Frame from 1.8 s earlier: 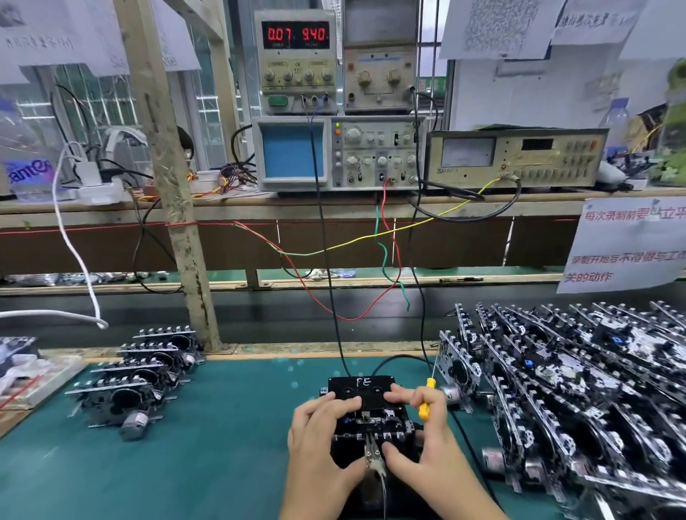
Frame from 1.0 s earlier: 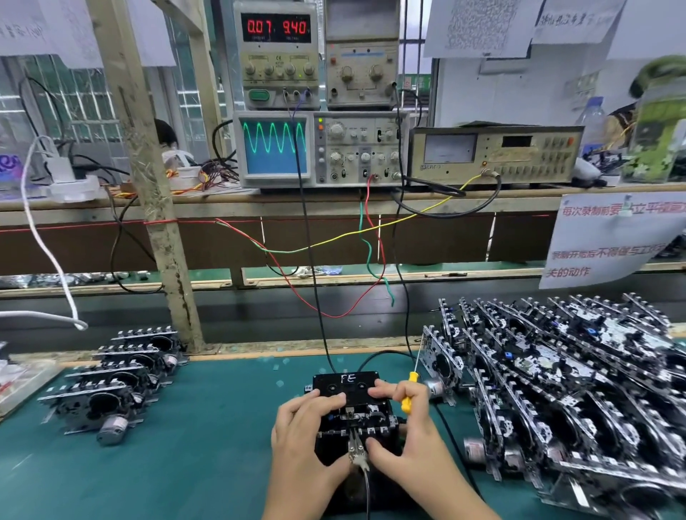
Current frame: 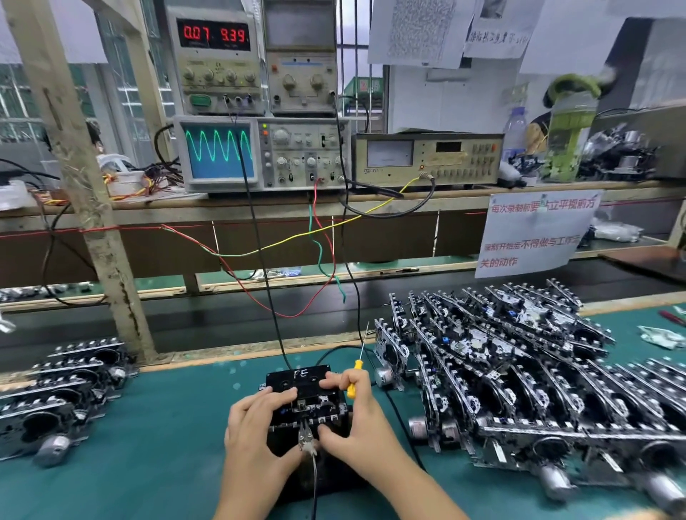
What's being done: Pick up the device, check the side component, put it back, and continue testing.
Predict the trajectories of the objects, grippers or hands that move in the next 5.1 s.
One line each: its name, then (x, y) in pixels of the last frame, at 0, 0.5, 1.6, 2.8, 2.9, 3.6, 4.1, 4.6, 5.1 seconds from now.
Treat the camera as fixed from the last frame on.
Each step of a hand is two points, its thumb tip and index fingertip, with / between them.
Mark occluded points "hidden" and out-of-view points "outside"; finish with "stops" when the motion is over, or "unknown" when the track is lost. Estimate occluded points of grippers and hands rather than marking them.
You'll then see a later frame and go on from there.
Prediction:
yellow-handled screwdriver: (356, 374) (356, 374) (401, 386) (361, 376) (362, 372) (356, 370) (362, 370) stops
metal cassette mechanism with motor: (305, 411) (305, 410) (310, 408) (257, 398) (261, 398) (257, 404) (262, 404) stops
metal test plug with black cable: (308, 440) (307, 438) (310, 489) stops
left hand: (315, 449)/(297, 388) (313, 451)/(296, 386) (295, 396)/(298, 363) (251, 372)/(283, 364) (262, 379)/(278, 354) (253, 379)/(283, 370) (264, 389)/(275, 360) (264, 380)/(280, 365) (261, 384)/(281, 368)
right hand: (321, 426)/(337, 388) (321, 427)/(337, 387) (411, 370)/(390, 377) (356, 365)/(353, 373) (358, 363)/(354, 372) (350, 360)/(348, 365) (357, 357)/(352, 366) (352, 362)/(360, 359) (355, 361)/(363, 358)

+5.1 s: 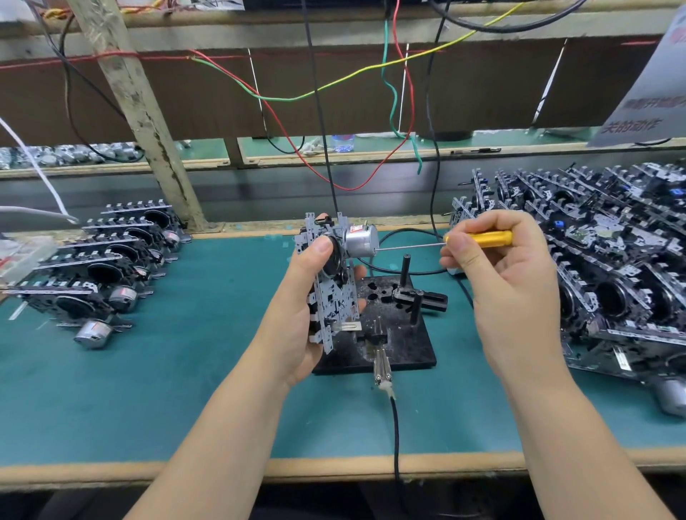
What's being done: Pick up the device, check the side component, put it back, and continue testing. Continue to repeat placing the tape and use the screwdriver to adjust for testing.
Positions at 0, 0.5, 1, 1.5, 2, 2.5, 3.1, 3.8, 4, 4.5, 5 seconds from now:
yellow-handled screwdriver: (467, 240) (466, 241) (514, 256) (485, 271) (465, 264) (442, 289) (446, 299) (441, 306) stops
black cassette tape marked FE: hidden hidden (392, 254) (385, 255) (391, 261) (365, 257) stops
metal cassette mechanism with motor: (331, 278) (331, 278) (388, 285) (382, 286) (389, 290) (367, 288) stops
metal test plug with black cable: (383, 369) (383, 369) (383, 369) (383, 369) (383, 369) (383, 369) (379, 315) stops
left hand: (332, 250)/(350, 237) (328, 248)/(347, 237) (406, 307)/(404, 221) (403, 306)/(396, 224) (406, 316)/(401, 231) (355, 332)/(346, 245) (378, 322)/(358, 251) (384, 327)/(369, 262) (383, 328)/(372, 264) (378, 328)/(369, 259) (378, 325)/(368, 265)
right hand: (454, 234)/(469, 230) (451, 239)/(473, 227) (532, 228)/(522, 238) (429, 280)/(470, 282) (421, 291)/(452, 272) (409, 296)/(435, 297) (404, 310)/(445, 308) (406, 317)/(440, 316) (407, 314)/(441, 314) (407, 311)/(436, 316) (400, 312)/(438, 316)

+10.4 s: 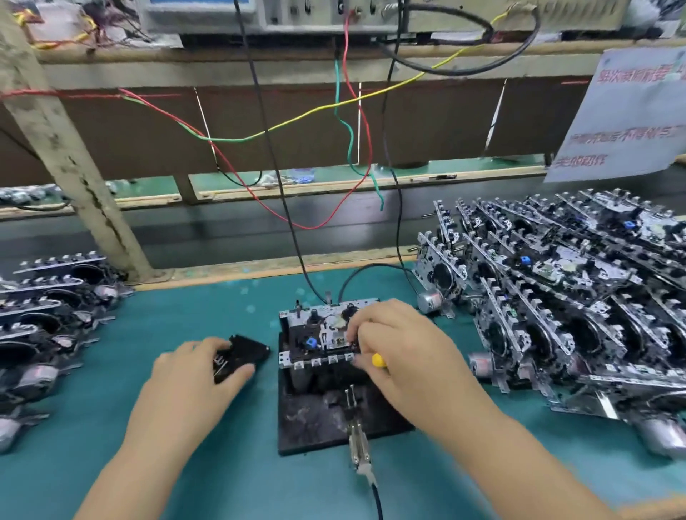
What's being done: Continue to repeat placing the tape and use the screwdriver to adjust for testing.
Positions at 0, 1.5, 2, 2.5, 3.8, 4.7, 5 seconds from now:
yellow-handled screwdriver: (378, 360) hidden hidden hidden (393, 300) (403, 287) (404, 296)
black cassette tape marked FE: (238, 357) (216, 383) (216, 383) (216, 383) (216, 383) (334, 319) (332, 320)
metal cassette mechanism with motor: (325, 338) hidden (405, 246) stops
metal cassette mechanism with motor: (11, 413) (11, 413) hidden hidden (338, 335) (348, 346) (343, 347)

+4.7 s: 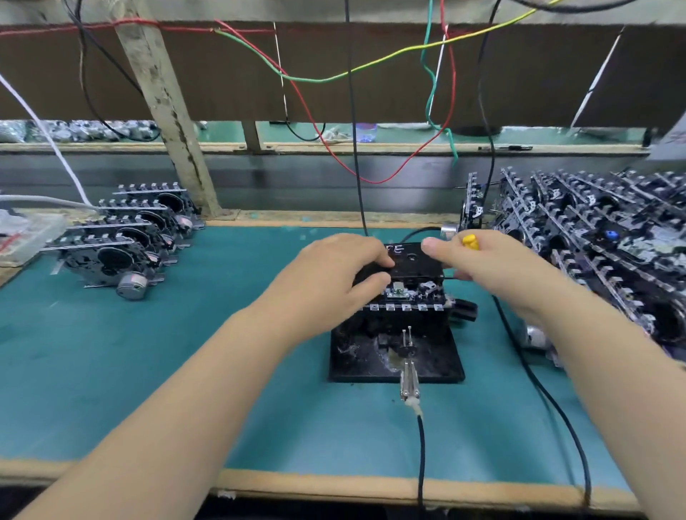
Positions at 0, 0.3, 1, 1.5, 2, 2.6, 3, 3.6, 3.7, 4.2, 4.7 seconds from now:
yellow-handled screwdriver: (471, 243) (469, 255) (470, 255) (476, 264) (478, 289) (457, 284) (453, 291) (460, 285) (461, 286) (456, 284) (455, 284)
black cassette tape marked FE: (402, 261) (398, 262) (392, 264) (391, 257) (393, 252) (400, 249) (414, 258) (424, 258) stops
metal test plug with black cable: (409, 382) (409, 382) (409, 381) (409, 331) stops
left hand: (385, 273)/(390, 263) (383, 313)/(391, 265) (417, 363)/(398, 275) (412, 339)/(399, 283) (414, 330)/(401, 273) (409, 326)/(385, 252) (410, 335)/(403, 277) stops
right hand: (415, 248)/(455, 269) (414, 256)/(444, 265) (412, 253)/(429, 259) (419, 261)/(433, 263) (449, 296)/(458, 296) (419, 280)/(428, 273) (421, 302)/(413, 272) (431, 296)/(418, 271) (433, 297)/(419, 273) (424, 292)/(419, 275) (424, 316)/(430, 287)

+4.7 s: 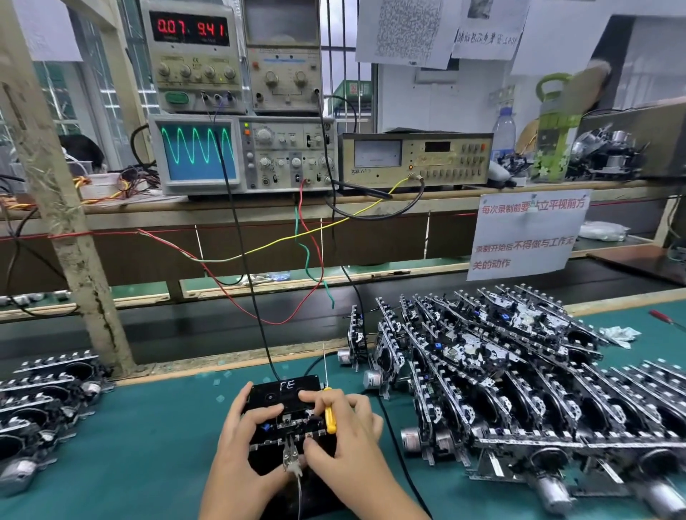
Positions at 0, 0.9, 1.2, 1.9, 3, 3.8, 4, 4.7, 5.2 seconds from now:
yellow-handled screwdriver: (329, 407) (333, 417) (339, 410) (320, 382) (563, 241) (534, 290) (525, 288) (523, 288) (337, 356)
black cassette tape marked FE: (284, 398) (290, 396) (281, 370) (187, 465) stops
metal cassette mechanism with motor: (284, 431) (291, 431) (287, 418) (282, 397) (530, 259) (500, 290) (495, 297) (490, 304) hidden
metal test plug with black cable: (292, 456) (296, 513) stops
left hand: (307, 464)/(290, 411) (299, 407)/(286, 390) (290, 380)/(273, 361) (257, 422)/(253, 384) (482, 347)/(451, 300) (468, 371)/(458, 338) (465, 376)/(457, 346) (452, 377)/(450, 354) (308, 365)/(319, 346)
right hand: (307, 442)/(311, 415) (304, 459)/(316, 431) (314, 440)/(325, 420) (311, 407)/(312, 391) (525, 264)/(551, 244) (512, 309)/(524, 294) (501, 306)/(515, 293) (495, 296)/(513, 295) (309, 374)/(320, 362)

